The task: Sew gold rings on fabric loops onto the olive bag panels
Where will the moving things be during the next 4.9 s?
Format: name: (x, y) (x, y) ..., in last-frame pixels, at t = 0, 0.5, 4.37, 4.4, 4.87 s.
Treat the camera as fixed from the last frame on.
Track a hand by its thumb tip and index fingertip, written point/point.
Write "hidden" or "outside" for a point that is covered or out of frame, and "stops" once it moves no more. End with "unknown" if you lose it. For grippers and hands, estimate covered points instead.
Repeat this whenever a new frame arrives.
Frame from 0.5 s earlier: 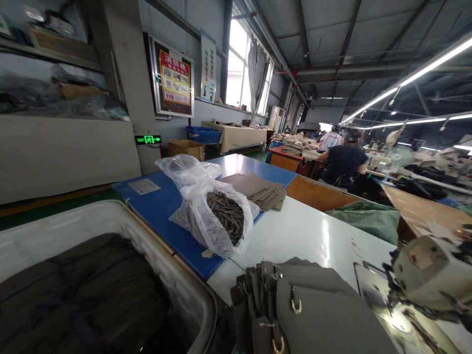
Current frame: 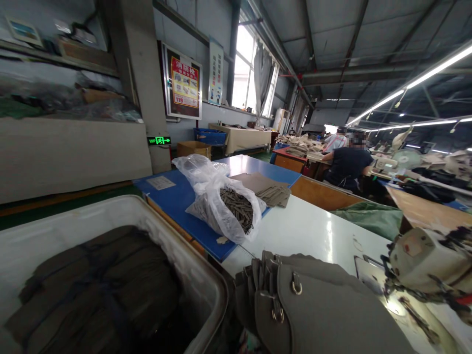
stack of olive panels with gold rings: (313, 313) (200, 335) hidden hidden hidden
olive bag panel: hidden hidden (278, 210) (278, 210) (283, 258)

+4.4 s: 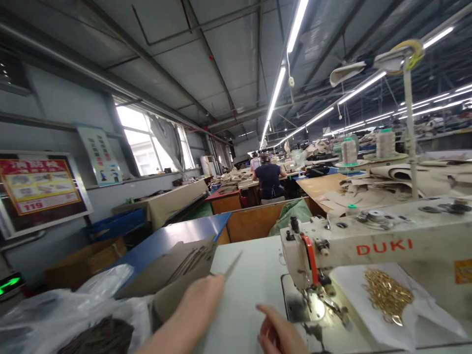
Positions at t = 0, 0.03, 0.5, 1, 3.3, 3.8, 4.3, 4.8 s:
olive bag panel: (188, 304) (188, 304) outside outside (246, 326) stops
gold ring: hidden hidden hidden hidden hidden hidden (344, 315) (312, 318)

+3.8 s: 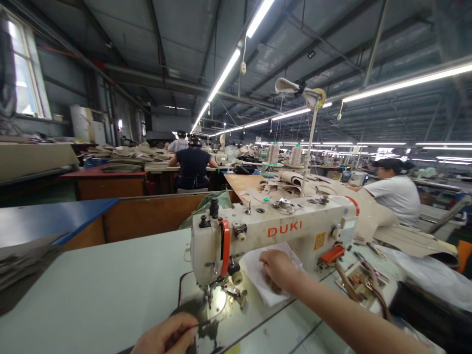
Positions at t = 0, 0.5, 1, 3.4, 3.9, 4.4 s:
olive fabric loop strip: hidden hidden (196, 335) (193, 326) (194, 331) (196, 336)
gold ring: hidden (244, 309) (207, 328) (196, 318) (198, 325) (200, 331)
right hand: (266, 266)/(263, 269) (249, 310)/(248, 307) (206, 332)/(210, 328) (200, 325)/(197, 319) unknown

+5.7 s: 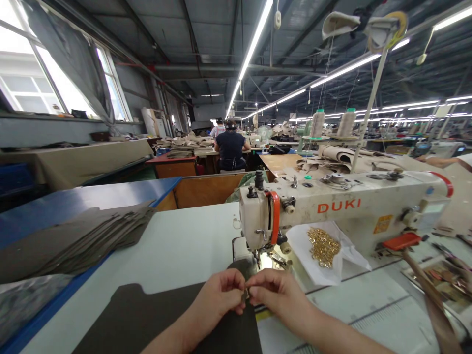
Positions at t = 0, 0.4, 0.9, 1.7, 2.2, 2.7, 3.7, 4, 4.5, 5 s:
olive bag panel: (173, 321) (173, 321) (173, 321) (179, 320) (189, 330) (191, 334) (195, 326) (193, 323) (192, 317) (193, 316)
olive fabric loop strip: (245, 293) (247, 292) (249, 285) (250, 288) (249, 287) (254, 286) stops
gold ring: (248, 292) (249, 290) (251, 283) (254, 284) (254, 286) hidden hidden hidden hidden hidden
left hand: (248, 300)/(244, 294) (243, 299)/(241, 296) (252, 294)/(243, 287) (233, 284)/(236, 271) (241, 302)/(247, 285) (251, 288)/(257, 299) stops
right hand: (246, 298)/(247, 293) (254, 297)/(254, 301) (251, 291)/(256, 293) (262, 292)/(258, 296) (259, 288)/(257, 291) unknown

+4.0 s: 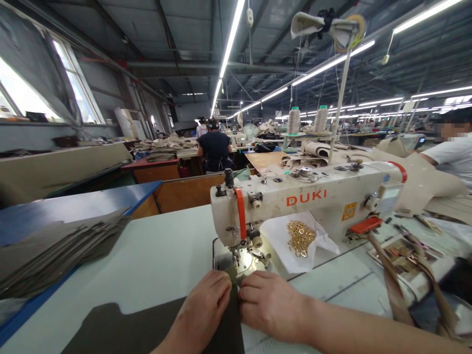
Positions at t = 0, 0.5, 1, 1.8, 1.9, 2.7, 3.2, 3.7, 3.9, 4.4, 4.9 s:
olive bag panel: (161, 330) (161, 323) (163, 322) (163, 322) (163, 323) (162, 325) (179, 298) (181, 290) (179, 285) (183, 286) (177, 301)
olive fabric loop strip: (234, 285) (233, 284) (233, 283) (234, 281) (234, 281) (234, 280) (237, 261) stops
left hand: (226, 286)/(232, 295) (227, 282)/(233, 293) (228, 284)/(234, 294) (228, 283)/(235, 291) (229, 282)/(236, 292) (225, 283)/(235, 290) (232, 263)/(240, 268) (232, 259)/(239, 265) (233, 259)/(239, 264) (233, 259)/(239, 263) (232, 263)/(239, 265)
right hand: (239, 319)/(246, 318) (237, 314)/(241, 319) (238, 305)/(238, 308) (238, 308)/(240, 311) (238, 307)/(240, 310) (237, 307)/(239, 305) (242, 283)/(245, 283) (242, 280)/(244, 280) (241, 283)/(243, 281) stops

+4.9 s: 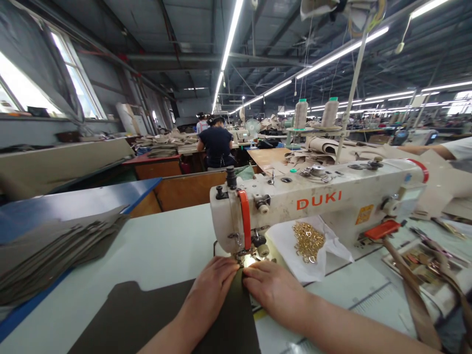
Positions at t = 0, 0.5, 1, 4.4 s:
olive bag panel: (173, 317) (175, 317) (181, 303) (128, 265)
left hand: (235, 270)/(243, 271) (229, 282)/(242, 274) (229, 280)/(240, 272) outside

